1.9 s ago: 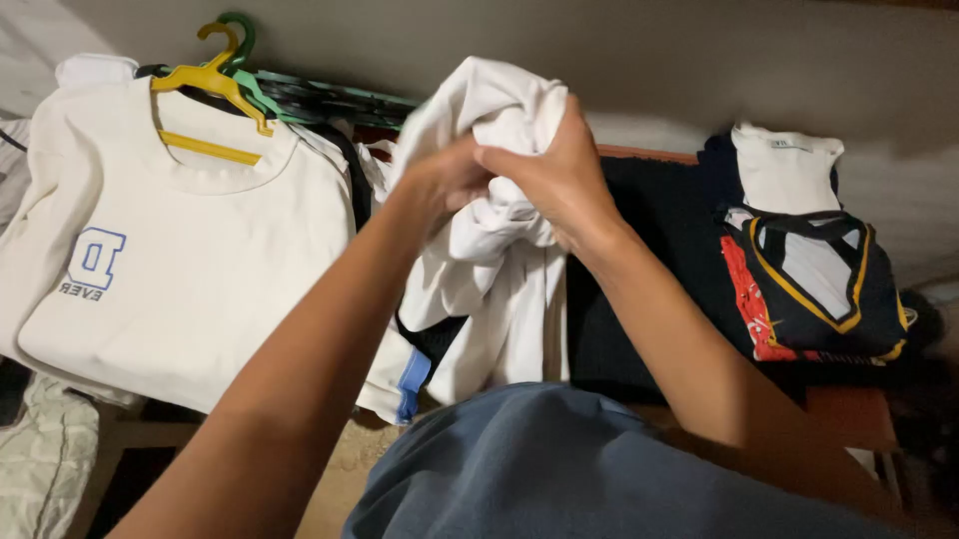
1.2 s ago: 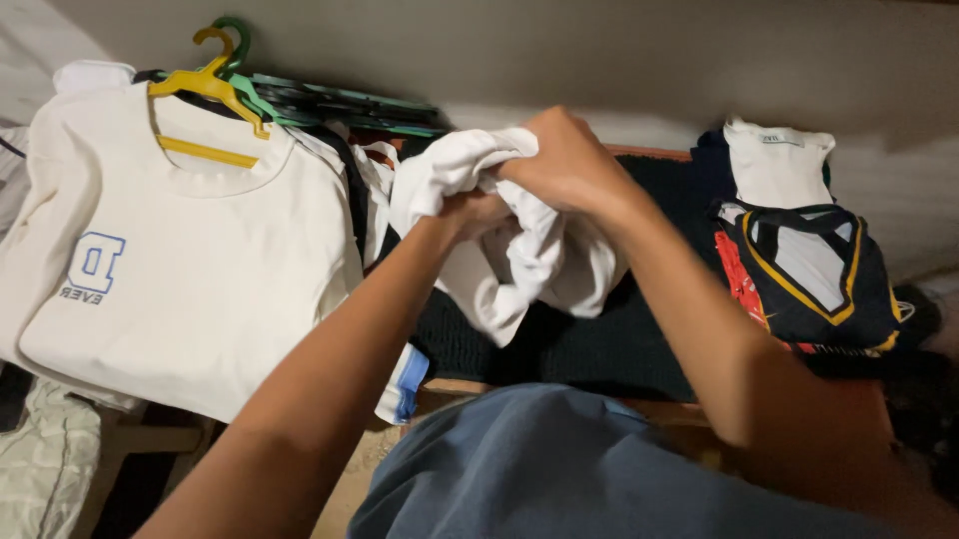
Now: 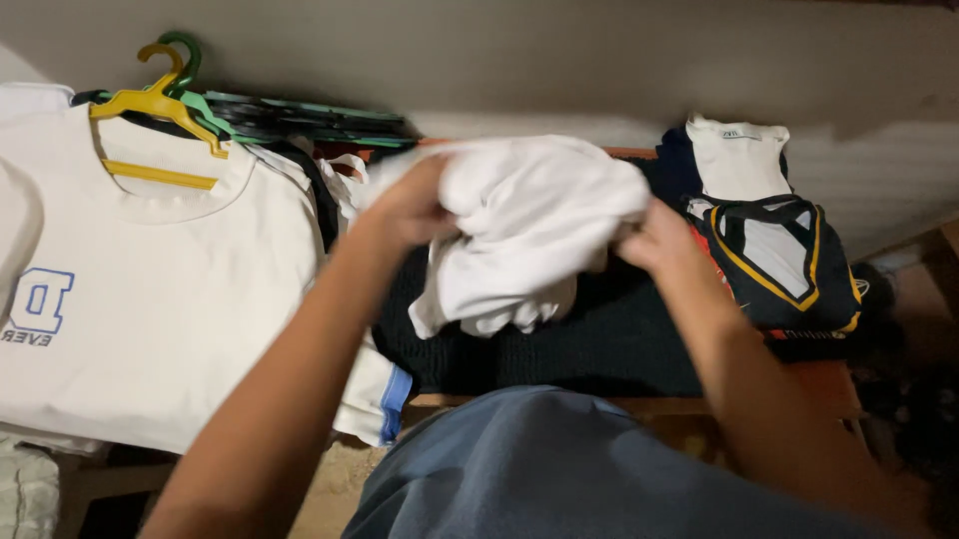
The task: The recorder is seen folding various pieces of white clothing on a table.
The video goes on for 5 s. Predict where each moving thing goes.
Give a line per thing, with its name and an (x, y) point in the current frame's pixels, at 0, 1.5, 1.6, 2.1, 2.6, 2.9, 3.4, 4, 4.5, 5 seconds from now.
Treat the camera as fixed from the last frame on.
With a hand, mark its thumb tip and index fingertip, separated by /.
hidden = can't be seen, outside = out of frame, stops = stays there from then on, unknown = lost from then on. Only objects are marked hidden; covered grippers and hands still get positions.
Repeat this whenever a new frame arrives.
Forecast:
plain white T-shirt: (524, 225) (524, 227) (514, 205) (503, 170) (475, 247) (498, 226) (526, 228) (528, 273) (570, 230) (580, 224)
left hand: (477, 154)/(502, 158) (464, 175)/(484, 175) (469, 161)/(488, 164) (354, 153)/(356, 160) (324, 239)/(353, 253) (455, 223)/(489, 232) (444, 170)/(456, 143) (587, 195)/(579, 162) (491, 249)/(485, 195) (446, 220)/(449, 204)
right hand: (613, 179)/(595, 175) (558, 267)/(561, 256) (568, 254)/(576, 235) (684, 193)/(701, 160) (606, 260)/(621, 229) (476, 277)/(490, 236) (559, 198)/(548, 191) (522, 192)/(513, 180) (670, 148)/(632, 136) (742, 134)/(702, 124)

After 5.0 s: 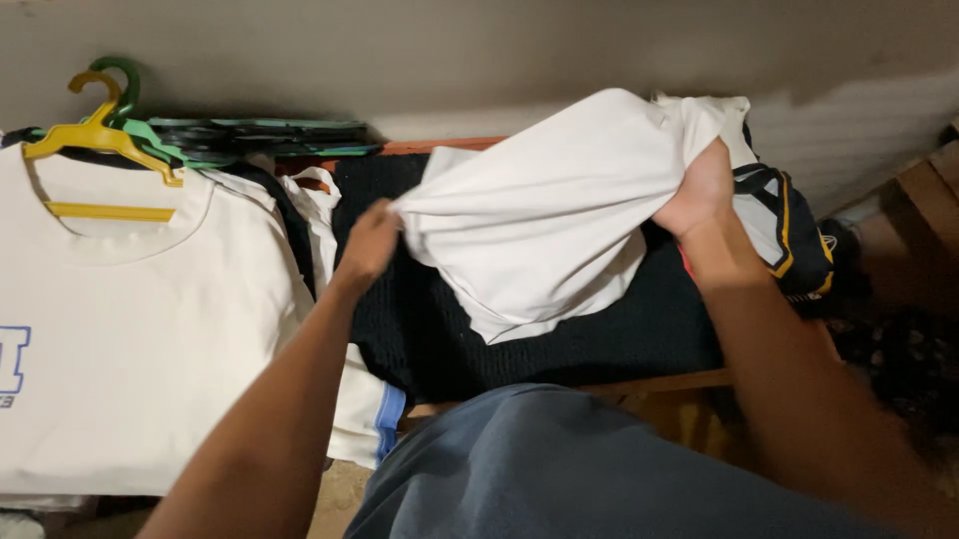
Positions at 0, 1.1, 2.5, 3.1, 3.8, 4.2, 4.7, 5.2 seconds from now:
plain white T-shirt: (539, 213) (415, 240) (423, 209) (429, 184) (419, 185) (411, 206) (383, 222) (424, 205)
left hand: (404, 222)/(406, 205) (425, 129)/(420, 100) (308, 122)/(299, 121) (225, 88)/(205, 92) (200, 44)/(178, 53) (224, 67)/(208, 73) (201, 105)/(187, 113) (200, 113)/(190, 119)
right hand: (688, 107)/(648, 101) (460, 181)/(449, 123) (536, 193)/(555, 189) (664, 120)/(673, 104) (619, 196)/(638, 190) (557, 246)/(516, 226) (506, 268)/(507, 233) (633, 190)/(635, 181)

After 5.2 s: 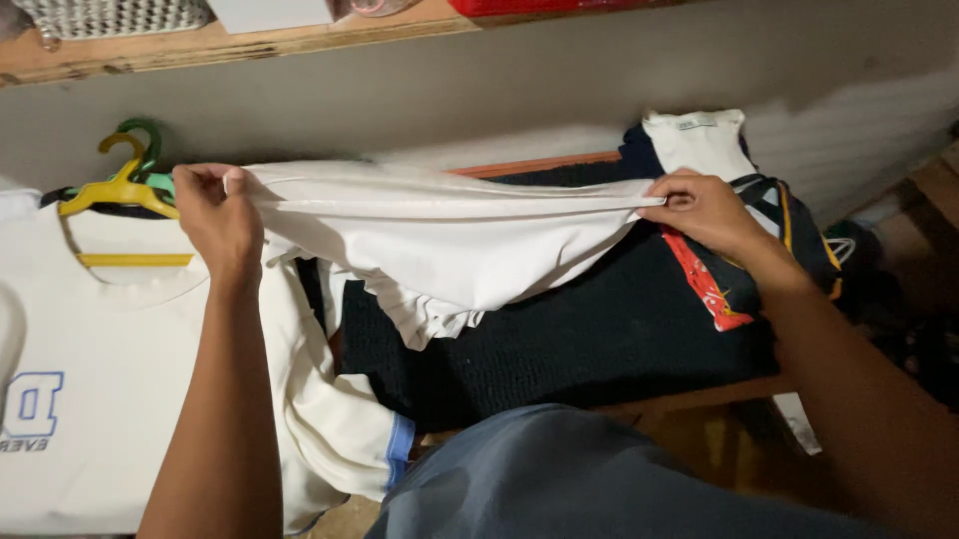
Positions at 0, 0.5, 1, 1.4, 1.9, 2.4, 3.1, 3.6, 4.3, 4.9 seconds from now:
plain white T-shirt: (442, 240) (456, 246) (463, 265) (527, 249) (555, 261) (533, 268) (535, 265) (493, 234) (499, 213) (524, 210)
left hand: (238, 171)/(229, 176) (272, 183)/(277, 165) (452, 185)/(437, 127) (483, 228)/(484, 214) (432, 232)/(427, 215) (397, 277)/(393, 254) (371, 230)/(356, 223) (283, 138)/(264, 145) (277, 159)/(250, 135) (273, 142)/(264, 131)
right hand: (645, 212)/(647, 203) (678, 213)/(679, 213) (541, 228)/(542, 159) (673, 142)/(670, 131) (788, 150)/(776, 148) (751, 183)/(753, 170) (750, 203)/(757, 184) (727, 168)/(722, 149) (782, 138)/(765, 131) (818, 109)/(815, 90)

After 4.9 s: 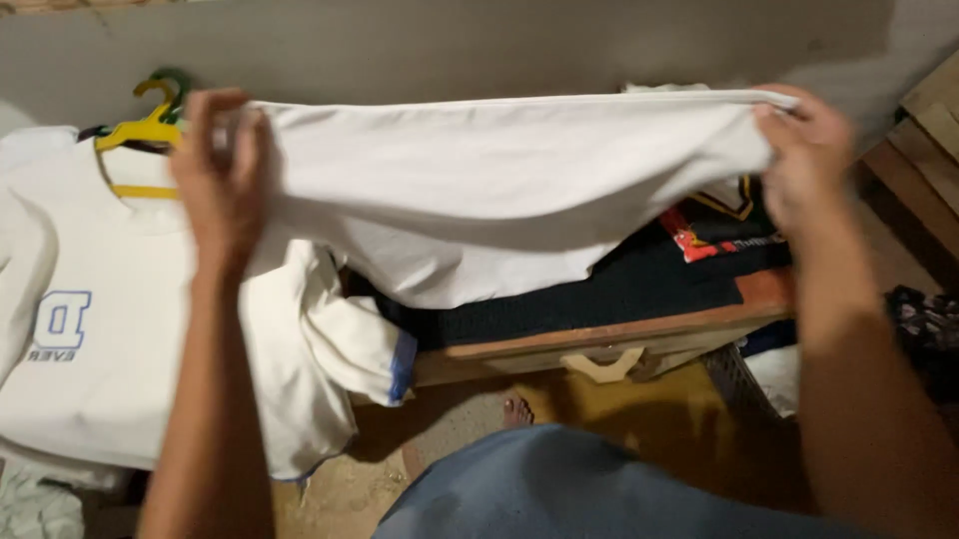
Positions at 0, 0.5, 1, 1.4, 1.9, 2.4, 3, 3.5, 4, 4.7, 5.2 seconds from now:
plain white T-shirt: (487, 192) (543, 253) (497, 275) (484, 284) (465, 289) (455, 280) (507, 267) (506, 250) (486, 261) (458, 259) (479, 252)
left hand: (248, 114)/(240, 104) (373, 73)/(371, 58) (334, 222)/(304, 212) (332, 257)/(304, 239) (331, 235)/(343, 252) (235, 209)/(241, 223) (296, 276)/(305, 293) (319, 276)/(320, 294) (361, 269)/(356, 275) (330, 220)/(362, 225) (294, 209)/(328, 208)
right hand: (761, 110)/(759, 92) (783, 94)/(775, 85) (621, 183)/(622, 159) (610, 226)/(631, 179) (596, 253)/(589, 221) (671, 228)/(651, 173) (585, 265)/(586, 221) (464, 363)/(429, 331) (386, 369)/(355, 299) (398, 274)/(363, 244) (454, 254)/(449, 234)

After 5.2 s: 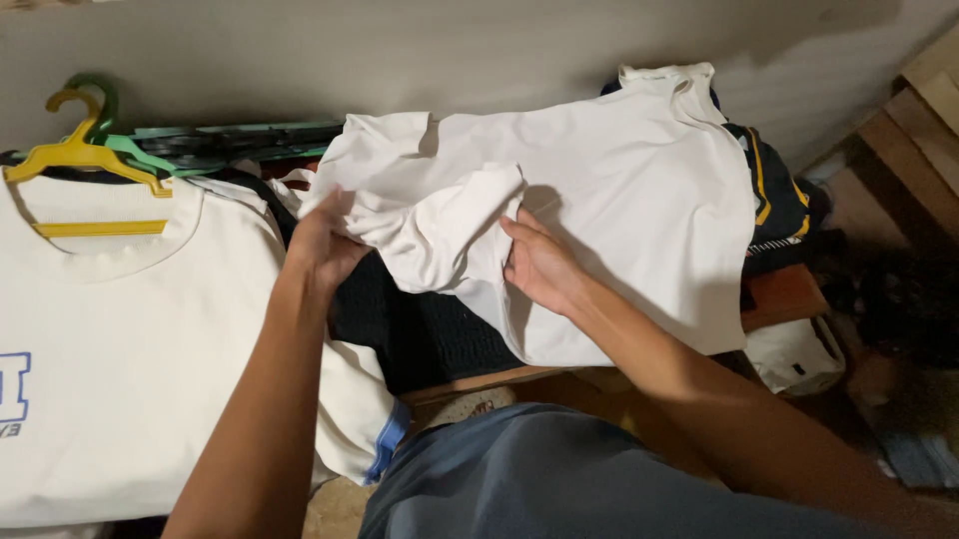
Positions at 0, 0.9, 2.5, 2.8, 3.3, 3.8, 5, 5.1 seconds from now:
plain white T-shirt: (562, 217) (557, 263) (512, 299) stops
folded clothes stack topped by black and yellow jersey: (776, 195) (732, 214) (567, 148) (572, 153) (555, 154) (537, 161) stops
left hand: (324, 178)/(357, 176) (569, 218)/(552, 169) (501, 204)/(533, 221) (477, 172)/(474, 209) (512, 169)/(522, 187) (521, 181)/(452, 195) (496, 163)/(494, 182) (492, 159)/(488, 186)
right hand: (505, 221)/(492, 200) (787, 235)/(763, 241) (603, 176)/(576, 187) (659, 153)/(625, 164) (599, 195)/(589, 188) (599, 199)/(599, 175) (580, 181)/(618, 154) (582, 181)/(618, 155)

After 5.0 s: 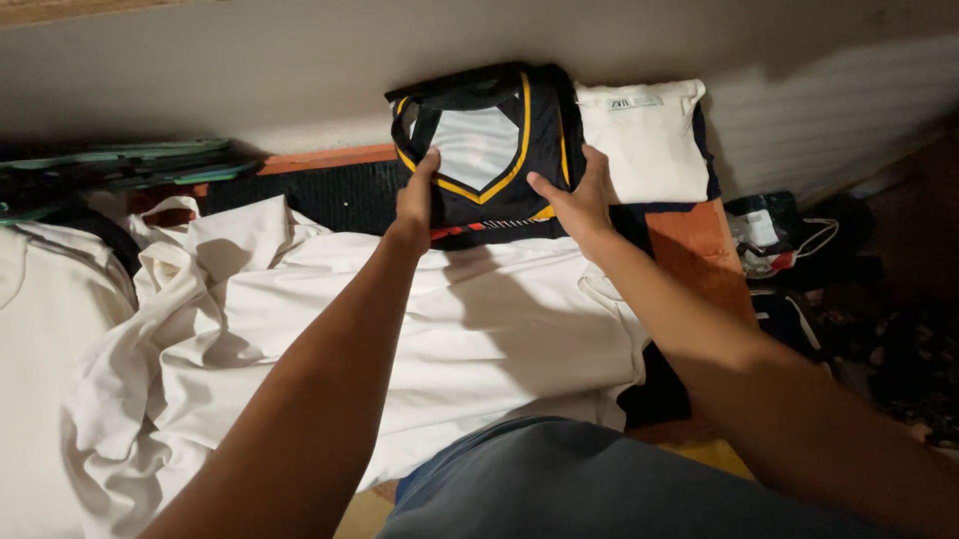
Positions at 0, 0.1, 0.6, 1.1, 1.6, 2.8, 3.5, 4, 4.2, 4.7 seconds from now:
plain white T-shirt: (405, 341) (405, 341) (367, 362) (362, 425) (368, 333) (310, 346) (421, 293) (463, 291) (465, 295) (413, 346)
left hand: (440, 153)/(447, 171) (439, 148)/(444, 174) (352, 262)/(330, 231) (303, 241)/(284, 234) (254, 272)/(175, 220) (88, 271)/(152, 242) (292, 305)/(304, 305) (368, 304)/(323, 291) (371, 306)/(326, 306) (248, 281)/(281, 276)
right hand: (531, 179)/(580, 146) (534, 178)/(582, 147) (572, 254)/(591, 221) (683, 256)/(672, 245) (631, 262)/(675, 225) (734, 152)/(740, 133) (663, 295)/(669, 278) (682, 298)/(682, 286) (689, 292)/(689, 281) (707, 247)/(710, 240)

